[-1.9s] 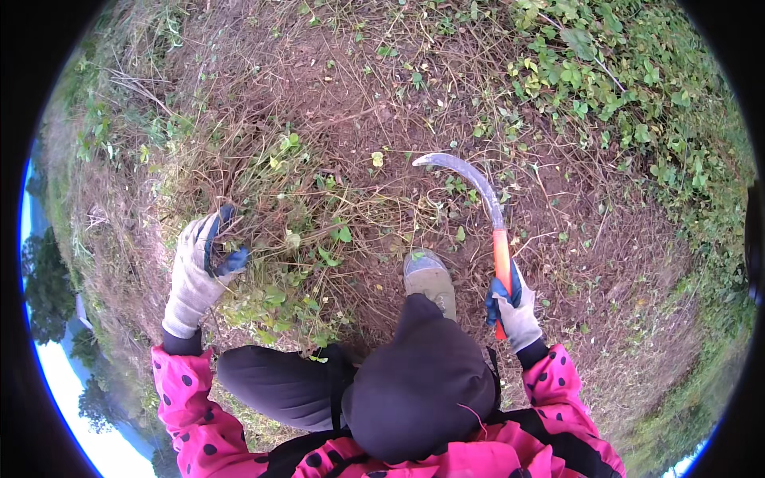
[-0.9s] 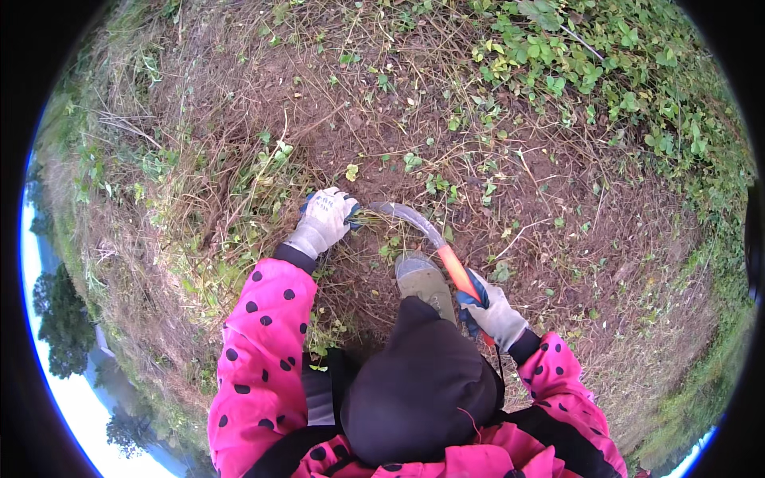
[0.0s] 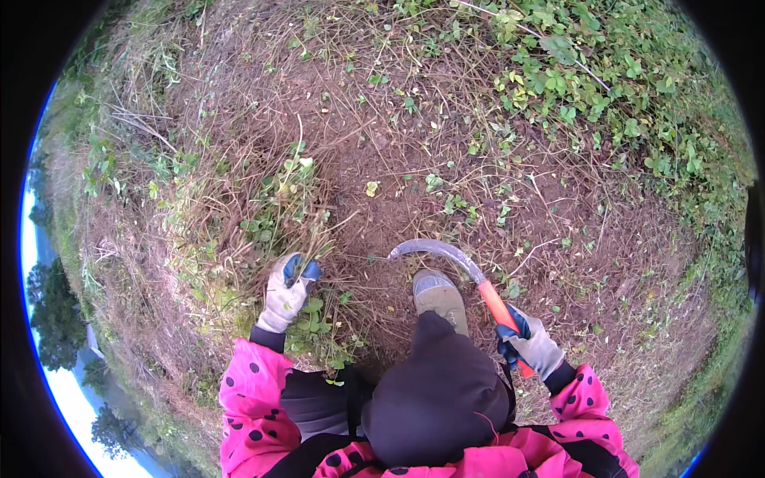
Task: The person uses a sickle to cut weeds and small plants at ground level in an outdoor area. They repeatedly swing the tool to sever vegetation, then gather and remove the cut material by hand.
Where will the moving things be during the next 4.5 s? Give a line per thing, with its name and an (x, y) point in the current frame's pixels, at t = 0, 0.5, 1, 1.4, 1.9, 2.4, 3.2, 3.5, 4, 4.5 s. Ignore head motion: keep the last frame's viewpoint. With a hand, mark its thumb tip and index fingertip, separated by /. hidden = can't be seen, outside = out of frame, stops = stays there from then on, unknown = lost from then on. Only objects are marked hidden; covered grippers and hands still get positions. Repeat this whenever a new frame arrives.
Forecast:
sickle with orange handle: (480, 281) (474, 230) (295, 221) (362, 160) (416, 160) (379, 168) (444, 238) (340, 182) (311, 150) (319, 173)
bundle of dry stems and leafy weeds: (257, 233) (255, 239) (255, 239) (255, 254) (249, 237) (249, 221) (239, 232) (238, 231) (251, 239) (246, 253)
left hand: (305, 275)/(295, 258) (198, 257)/(197, 245) (124, 249)/(95, 239) (270, 246)/(242, 227) (423, 240)/(418, 186) (320, 185)/(314, 154) (297, 222)/(281, 204) (287, 216)/(273, 200) (262, 250)/(247, 240) (253, 250)/(238, 238)
right hand: (502, 334)/(497, 304) (480, 293)/(478, 270) (321, 263)/(314, 247) (370, 216)/(369, 206) (432, 222)/(429, 198) (411, 216)/(410, 176) (459, 278)/(456, 246) (369, 228)/(365, 199) (339, 191)/(340, 166) (339, 220)/(337, 199)

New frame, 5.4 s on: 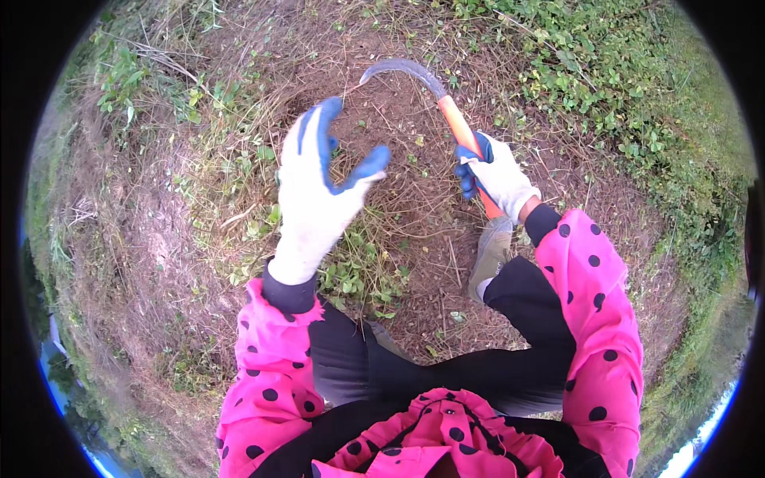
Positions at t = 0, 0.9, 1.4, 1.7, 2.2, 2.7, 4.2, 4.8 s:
sickle with orange handle: (442, 98) (429, 290) (422, 297) (393, 178) (439, 254) (451, 103) (326, 88) (294, 56)
bundle of dry stems and leafy weeds: (275, 191) (281, 191) (273, 204) (275, 195) (218, 197) (230, 195) (228, 187) (233, 175)
left hand: (383, 159)/(334, 102) (328, 221)/(323, 197) (298, 214)/(289, 202) (309, 212)/(299, 201) (210, 237)/(204, 235) (342, 257)/(334, 224) (275, 114)/(267, 101) (265, 139)/(260, 123)
right hand: (462, 157)/(460, 152) (419, 322)/(430, 314) (415, 328)/(428, 318) (394, 220)/(400, 222) (427, 293)/(443, 281) (502, 148)/(504, 125) (352, 123)/(351, 99) (314, 84)/(315, 70)

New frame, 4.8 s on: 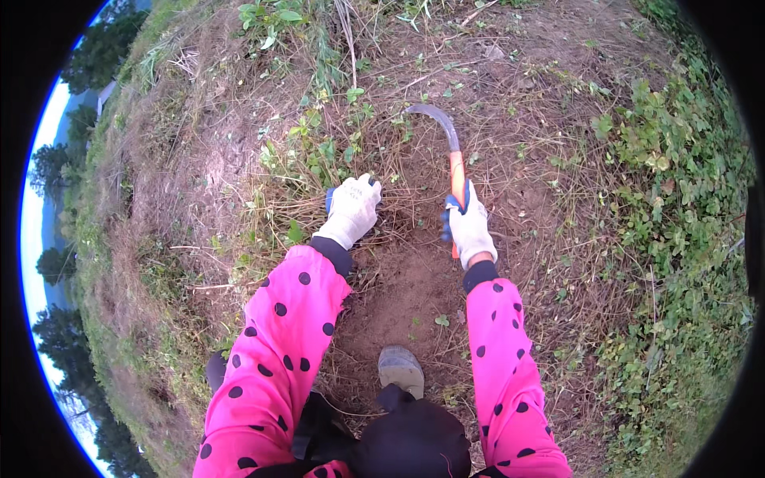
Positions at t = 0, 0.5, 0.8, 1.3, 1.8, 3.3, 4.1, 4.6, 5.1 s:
sickle with orange handle: (455, 152) (427, 183) (401, 277) (299, 231) (400, 181) (402, 321) (424, 330) (326, 375) (318, 289)
bundle of dry stems and leafy weeds: (317, 203) (307, 215) (293, 246) (290, 246) (307, 254) (299, 276) (310, 274) (265, 286) (264, 278)
left hand: (367, 211)/(374, 189) (342, 230)/(346, 205) (296, 291)/(295, 274) (303, 305)/(290, 289) (295, 292)/(283, 271) (292, 262)/(294, 244) (339, 296)/(339, 246) (265, 313)/(272, 292) (320, 235)/(304, 171)
right hand: (450, 202)/(462, 182) (417, 224)/(420, 223) (396, 334)/(407, 306) (318, 292)/(326, 252) (403, 234)/(411, 208) (388, 368)/(411, 341) (379, 383)/(409, 364) (295, 412)/(319, 396) (292, 341)/(319, 323)

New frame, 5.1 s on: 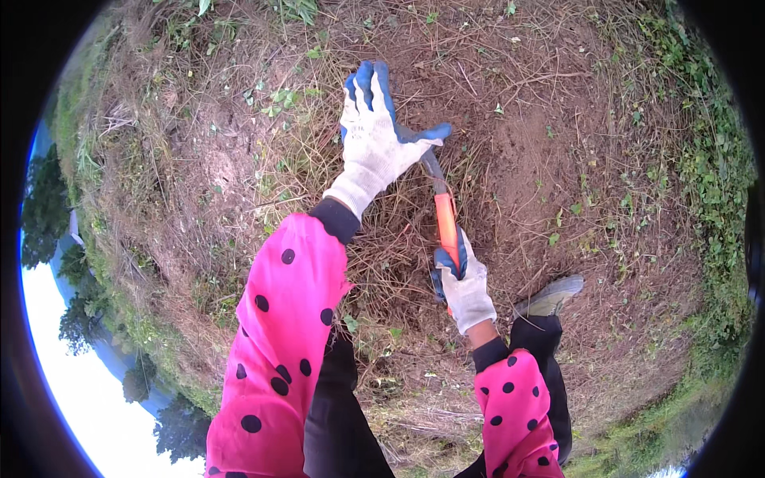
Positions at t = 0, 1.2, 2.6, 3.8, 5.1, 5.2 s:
sickle with orange handle: (442, 194) (550, 255) (533, 275) (482, 352) outside outside
bundle of dry stems and leafy weeds: (377, 215) (422, 243) (374, 280) (364, 308) (427, 414) (427, 414)
left hand: (431, 131)/(379, 67) (391, 228)/(372, 180) (421, 329)/(406, 304) (388, 373)/(397, 354) (348, 468)/(347, 451) (383, 472)/(382, 456)
right hand: (443, 264)/(461, 230) (565, 309)/(577, 274) (552, 312)/(560, 289) (448, 399)/(454, 395) outside outside

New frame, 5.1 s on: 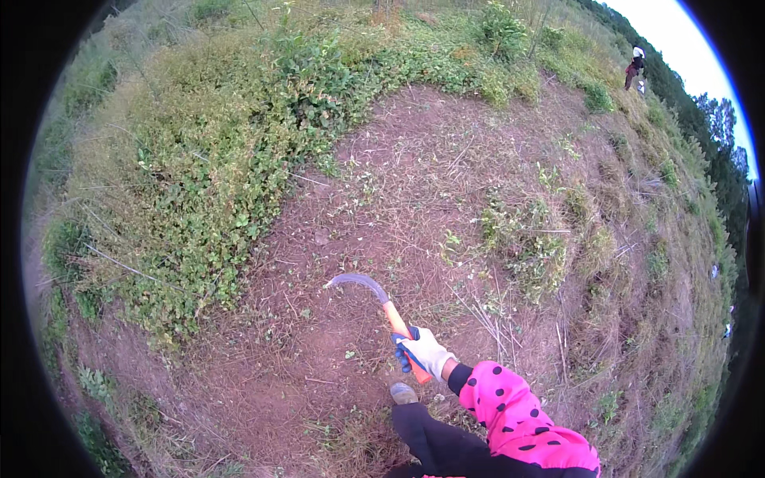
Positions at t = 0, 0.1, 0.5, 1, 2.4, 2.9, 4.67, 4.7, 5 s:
sickle with orange handle: (387, 304) (418, 278) (495, 291) (475, 225) (426, 116) (408, 97) (269, 100) (265, 103) (264, 120)
handful of wispy yellowish weeds: hidden hidden hidden hidden hidden hidden (253, 100) (253, 100) (248, 139)
left hand: outside (337, 475)/(332, 473) (343, 451)/(337, 448) (360, 469)/(351, 467) (314, 242)/(310, 244) (319, 183)/(316, 183) (292, 101)/(288, 91) (283, 99)/(278, 88) (259, 140)/(252, 143)
right hand: (397, 339)/(398, 342) (425, 319)/(425, 321) (490, 329)/(489, 332) (483, 279)/(475, 275) (422, 132)/(422, 135) (406, 105)/(407, 107) (287, 108)/(283, 99) (284, 109)/(280, 102) (282, 121)/(281, 117)

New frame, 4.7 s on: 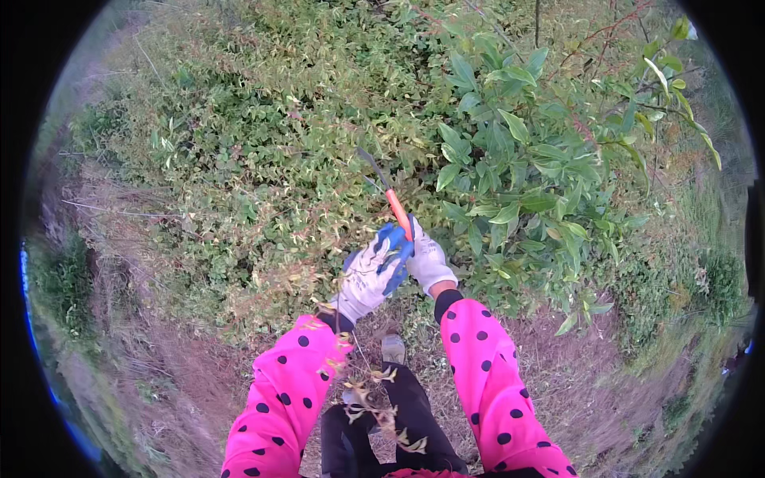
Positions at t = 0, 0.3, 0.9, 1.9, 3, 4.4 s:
sickle with orange handle: (390, 190) (367, 217) (478, 401) (473, 328) (474, 283) (448, 236)
handful of wispy yellowish weeds: (329, 245) (315, 239) (251, 352) hidden hidden hidden
clump of green leafy vines: hidden hidden (405, 293) (410, 265) (416, 260) (401, 216)
left hand: (401, 274)/(409, 246) (337, 238)/(329, 228) (266, 402)/(266, 397) (403, 263)/(410, 244) (432, 279)/(454, 269) (416, 219)/(414, 207)
right hand: (405, 247)/(414, 216) (385, 263)/(395, 238) (459, 433)/(460, 431) (448, 352)/(464, 344) (449, 309)/(465, 301) (450, 270)/(460, 254)

